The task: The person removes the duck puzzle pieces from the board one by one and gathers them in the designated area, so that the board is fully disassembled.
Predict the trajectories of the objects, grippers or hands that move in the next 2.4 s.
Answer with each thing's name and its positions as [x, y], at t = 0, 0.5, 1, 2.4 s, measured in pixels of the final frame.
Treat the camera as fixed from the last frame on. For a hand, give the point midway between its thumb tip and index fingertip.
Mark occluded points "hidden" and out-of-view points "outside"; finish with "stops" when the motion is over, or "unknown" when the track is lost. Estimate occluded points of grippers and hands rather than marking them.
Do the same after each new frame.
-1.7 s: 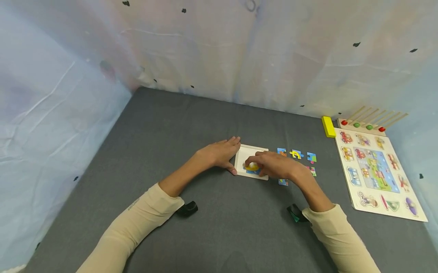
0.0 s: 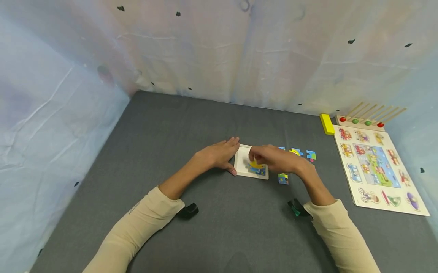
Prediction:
yellow and blue duck puzzle piece: [257, 165] [297, 179] [298, 181] hidden
right hand: [253, 162] [292, 174] [293, 181] [259, 171]

